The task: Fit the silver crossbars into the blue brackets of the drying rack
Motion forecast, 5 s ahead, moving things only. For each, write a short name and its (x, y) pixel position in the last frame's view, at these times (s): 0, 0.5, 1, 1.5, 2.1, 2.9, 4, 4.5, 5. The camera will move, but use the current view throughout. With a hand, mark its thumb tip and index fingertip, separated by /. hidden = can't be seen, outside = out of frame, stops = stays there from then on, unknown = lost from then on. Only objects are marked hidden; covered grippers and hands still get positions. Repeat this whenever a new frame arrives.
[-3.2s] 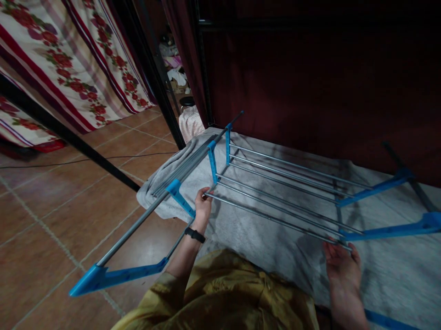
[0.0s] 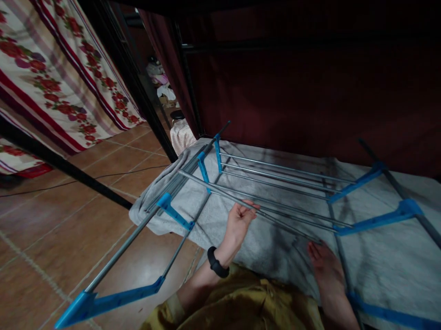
silver metal crossbar: (247, 205) (223, 191) (222, 171) (255, 140) (283, 209) (269, 222) (275, 226) (274, 226) (272, 224)
left hand: (258, 210)/(253, 206) (262, 212)/(255, 206) (264, 217)/(259, 209) (249, 212)/(250, 206) (228, 218)/(236, 214) (223, 216)/(229, 213) (212, 210)/(205, 204) (210, 205)/(204, 203) (214, 204)/(210, 204)
right hand: (325, 251)/(324, 245) (297, 244)/(298, 242) (274, 245)/(271, 243) (274, 241)/(270, 238) (314, 226)/(314, 218) (322, 235)/(328, 236) (335, 241)/(336, 245) unknown

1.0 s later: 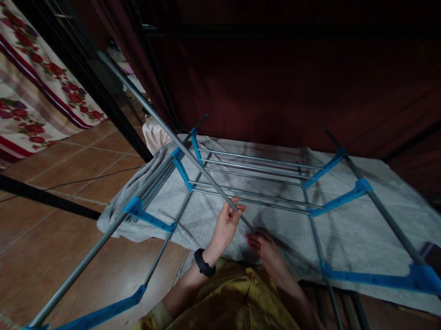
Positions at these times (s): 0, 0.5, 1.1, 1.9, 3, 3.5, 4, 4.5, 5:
silver metal crossbar: (200, 168) (230, 134) (263, 199) (250, 213) (257, 217) (256, 217) (254, 215) (251, 215) (242, 213)
left hand: (244, 210)/(239, 202) (230, 207)/(230, 201) (211, 215)/(219, 210) (205, 214)/(212, 210) (194, 209)/(186, 203) (191, 204)/(185, 203) (195, 203)/(191, 203) (200, 205)/(196, 204) (195, 204)/(192, 203)
right hand: (256, 235)/(254, 233) (255, 231)/(253, 228) (290, 213)/(289, 205) (298, 219)/(302, 219) (308, 222)/(310, 226) unknown

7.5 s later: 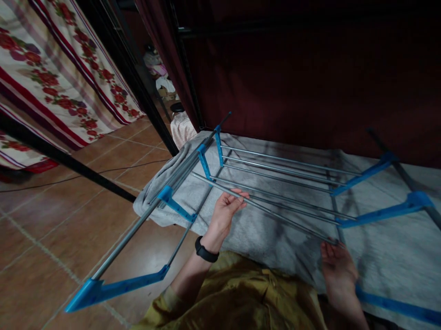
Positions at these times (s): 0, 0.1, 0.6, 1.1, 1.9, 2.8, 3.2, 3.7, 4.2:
silver metal crossbar: (260, 207) (256, 204) (241, 197) (228, 188) (220, 174) (233, 161) (254, 146) (289, 180) (257, 206)
left hand: (245, 199)/(241, 193) (246, 198)/(242, 192) (249, 199)/(244, 192) (251, 199)/(246, 192) (254, 201)/(249, 194) (255, 207)/(251, 198) (245, 205)/(246, 196) (239, 208)/(241, 206) (230, 209)/(236, 207)
right hand: (339, 246)/(341, 247) (335, 245)/(337, 245) (320, 241)/(323, 239) (301, 237)/(303, 239) (281, 229)/(280, 247) (260, 233)/(255, 249) (271, 227)/(267, 232) (297, 217)/(294, 217) (322, 212)/(322, 207)

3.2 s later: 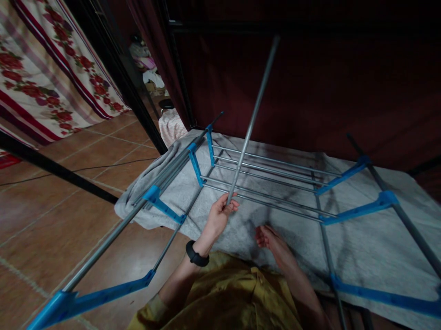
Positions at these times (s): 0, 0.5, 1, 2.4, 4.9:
silver metal crossbar: (245, 147) (278, 181) (247, 206) (252, 212) (251, 221)
left hand: (236, 205)/(237, 196) (230, 208)/(232, 206) (221, 210)/(227, 207) (206, 205)/(208, 201) (205, 204)/(193, 200)
right hand: (261, 226)/(257, 232) (285, 217)/(282, 216) (308, 211)/(308, 207) (322, 231)/(324, 233) unknown

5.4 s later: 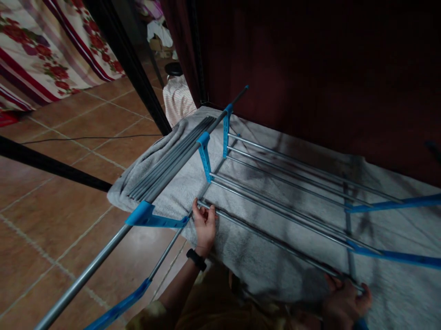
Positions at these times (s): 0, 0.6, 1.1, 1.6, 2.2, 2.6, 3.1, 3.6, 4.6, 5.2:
silver metal crossbar: (271, 241) (270, 240) (266, 239) (265, 239) (274, 243) (274, 240) (278, 242) (242, 191) (297, 138) (270, 229)
left hand: (213, 207)/(199, 198) (210, 207)/(200, 200) (206, 204)/(195, 199) (225, 218)/(223, 218) (242, 229)/(236, 226) (249, 229)/(242, 221) (278, 238)/(269, 226) (285, 241)/(277, 228) (264, 237)/(267, 231) (217, 226)/(229, 221)
right hand: (338, 282)/(364, 283) (347, 278)/(364, 282) (356, 287)/(367, 287) (361, 290)/(370, 290) (353, 292)/(358, 293) (356, 292)/(353, 292) unknown

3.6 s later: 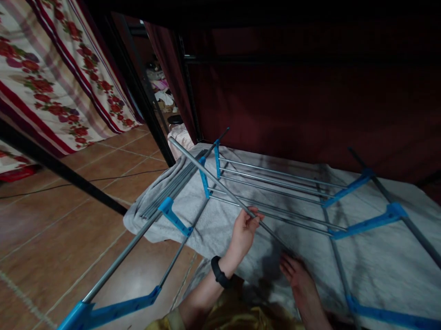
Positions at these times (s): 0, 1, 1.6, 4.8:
silver metal crossbar: (233, 196) (257, 153) (260, 225) (267, 237)
left hand: (262, 218)/(257, 212) (250, 223)/(252, 218) (217, 229)/(227, 224) (204, 207)/(201, 202)
right hand: (292, 261)/(292, 259) (269, 251)/(266, 246) (310, 240)/(311, 235) unknown

